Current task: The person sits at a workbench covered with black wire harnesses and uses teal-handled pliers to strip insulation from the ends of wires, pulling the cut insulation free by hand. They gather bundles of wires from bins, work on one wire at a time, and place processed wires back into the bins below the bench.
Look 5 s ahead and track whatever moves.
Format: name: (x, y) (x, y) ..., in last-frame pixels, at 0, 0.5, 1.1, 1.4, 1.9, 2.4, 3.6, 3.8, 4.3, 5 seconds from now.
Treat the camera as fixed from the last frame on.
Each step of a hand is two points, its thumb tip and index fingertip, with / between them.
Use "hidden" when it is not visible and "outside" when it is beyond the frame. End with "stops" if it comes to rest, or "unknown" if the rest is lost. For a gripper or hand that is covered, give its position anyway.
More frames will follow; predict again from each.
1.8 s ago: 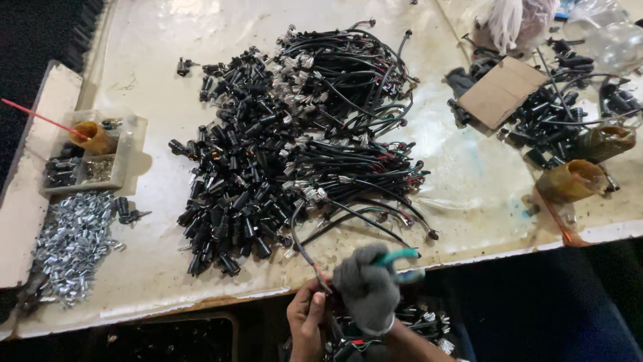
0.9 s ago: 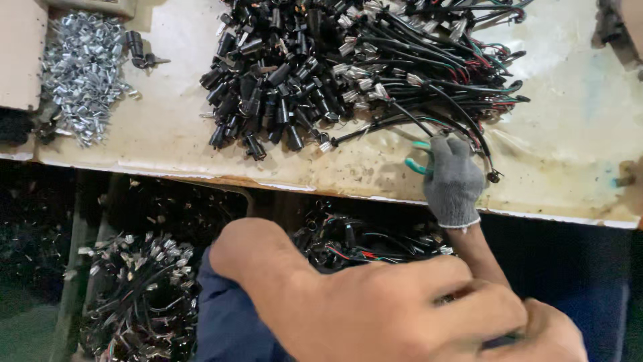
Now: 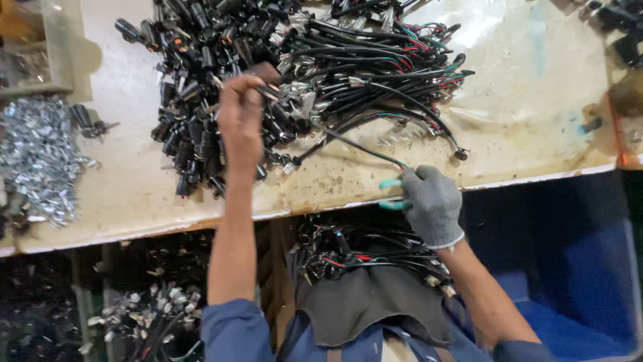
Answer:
teal-handled pliers: (398, 194) (439, 184) (460, 214) (427, 168) (382, 194) (389, 168) (429, 215) (488, 223) (452, 199) (442, 144)
black wire harness: (357, 146) (355, 149) (322, 194) (342, 188) hidden hidden hidden hidden hidden hidden
black wire harness: (347, 126) (347, 126) (347, 126) (347, 126) (337, 165) (336, 152) (316, 203) (320, 203) (321, 192) hidden
black lock cylinder: (259, 90) (358, 209) (364, 236) hidden hidden hidden hidden hidden hidden hidden
black lock cylinder: hidden hidden hidden hidden hidden (240, 103) (346, 229) (354, 225) (356, 220) hidden
left hand: (268, 92)/(272, 89) (358, 214)/(370, 199) (369, 238)/(369, 222) (378, 253)/(376, 214) (292, 166)/(285, 147) (254, 106)/(245, 95) (356, 231)/(353, 217) (361, 232)/(366, 220) (362, 230)/(357, 194) unknown
right hand: (413, 183)/(411, 172) (408, 192)/(414, 186) (420, 218)/(427, 224) (401, 183)/(406, 177) (393, 184)/(387, 172) (385, 168)/(393, 155) (393, 218)/(401, 216) (429, 224)/(437, 218) (412, 204)/(420, 203) (447, 150)/(456, 133)

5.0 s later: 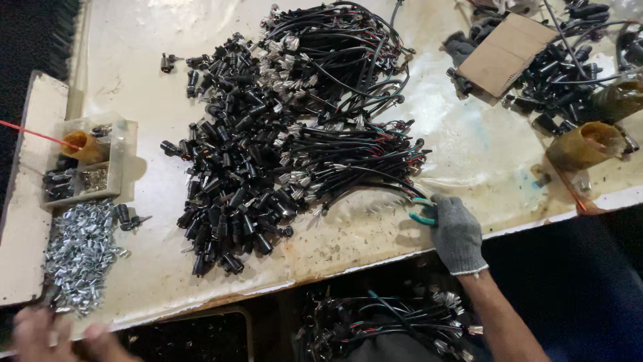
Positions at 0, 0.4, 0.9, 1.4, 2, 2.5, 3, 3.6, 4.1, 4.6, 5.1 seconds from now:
teal-handled pliers: (426, 211) (432, 214) (433, 221) (418, 230) (429, 221) (368, 327) (428, 265) (376, 176) (345, 224) (356, 217) (421, 223)
black wire harness: (390, 179) (391, 176) (392, 182) (391, 187) (384, 184) (322, 244) (325, 255) (395, 330) hidden hidden hidden
black lock cylinder: hidden hidden (212, 231) (199, 251) (330, 295) (352, 294) (359, 291) (344, 314) hidden hidden hidden
right hand: (433, 216)/(435, 201) (432, 208)/(442, 205) (433, 217)/(440, 213) (430, 234)/(434, 224) (426, 225)/(429, 214) (369, 301)/(365, 294) (389, 270)/(399, 263) (380, 180)/(381, 166) (351, 219)/(360, 209) (371, 222)/(366, 194) (414, 219)/(409, 208)

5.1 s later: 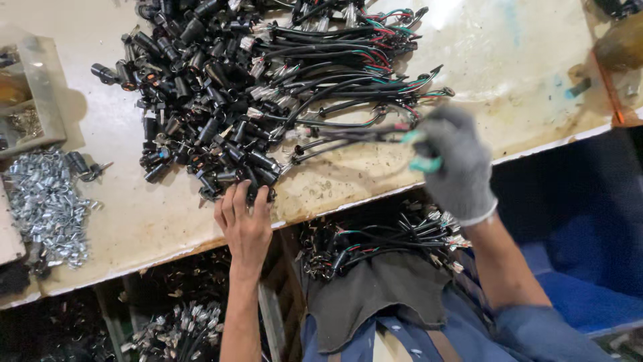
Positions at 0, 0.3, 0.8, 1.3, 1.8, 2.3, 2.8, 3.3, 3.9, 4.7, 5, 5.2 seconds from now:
teal-handled pliers: (424, 151) (470, 153) (453, 150) (437, 155) (456, 145) (396, 246) (383, 261) (473, 213) (411, 176) (433, 156) (415, 191) (365, 277)
black wire harness: (352, 134) (365, 144) (365, 144) (371, 130) (360, 136) (338, 169) (339, 168) (341, 183) (387, 243) hidden hidden hidden
black wire harness: hidden (351, 149) (351, 149) (351, 149) (351, 149) (351, 149) (351, 149) (351, 149) (351, 149) (331, 153) (308, 172) (298, 200)
black lock cylinder: (251, 193) (246, 208) (323, 244) (348, 228) (360, 221) (370, 221) (368, 222) (372, 233) hidden hidden hidden hidden
black lock cylinder: hidden hidden hidden hidden hidden hidden hidden hidden hidden (269, 190) (325, 221) (342, 231)
left hand: (266, 203)/(263, 187) (235, 215)/(240, 195) (322, 239)/(331, 230) (356, 233)/(354, 213) (365, 223)/(370, 210) (380, 221)/(385, 215) (377, 226)/(380, 212) (376, 237)/(378, 220) (365, 267)/(364, 236) (274, 194)/(269, 175) (324, 224)/(332, 208) (348, 235)/(353, 216)
right hand: (415, 145)/(411, 133) (439, 149)/(441, 132) (443, 153)/(444, 135) (426, 156)/(434, 142) (420, 169)/(416, 137) (392, 226)/(379, 214) (382, 242)/(378, 227) (437, 229)/(441, 224) (414, 172)/(412, 157) (399, 179)/(400, 168) (383, 211)/(389, 202) (366, 247)/(357, 238)

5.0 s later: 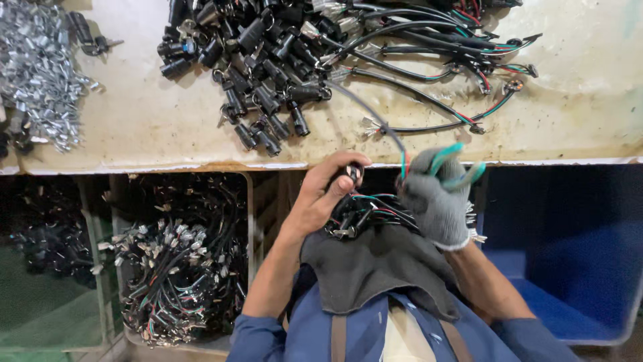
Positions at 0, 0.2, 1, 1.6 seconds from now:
teal-handled pliers: (452, 169) (376, 242) (523, 170) (509, 171)
black wire harness: (370, 112) (347, 139) (346, 144) (346, 146)
black lock cylinder: (351, 175) (365, 190) (379, 196) (375, 203)
left hand: (351, 178)/(361, 163) (371, 195)/(380, 177) (381, 203)/(383, 183) (380, 208)/(385, 192)
right hand: (411, 181)/(419, 173) (384, 212)/(379, 202) (464, 174)/(468, 178) (468, 179)/(471, 179)

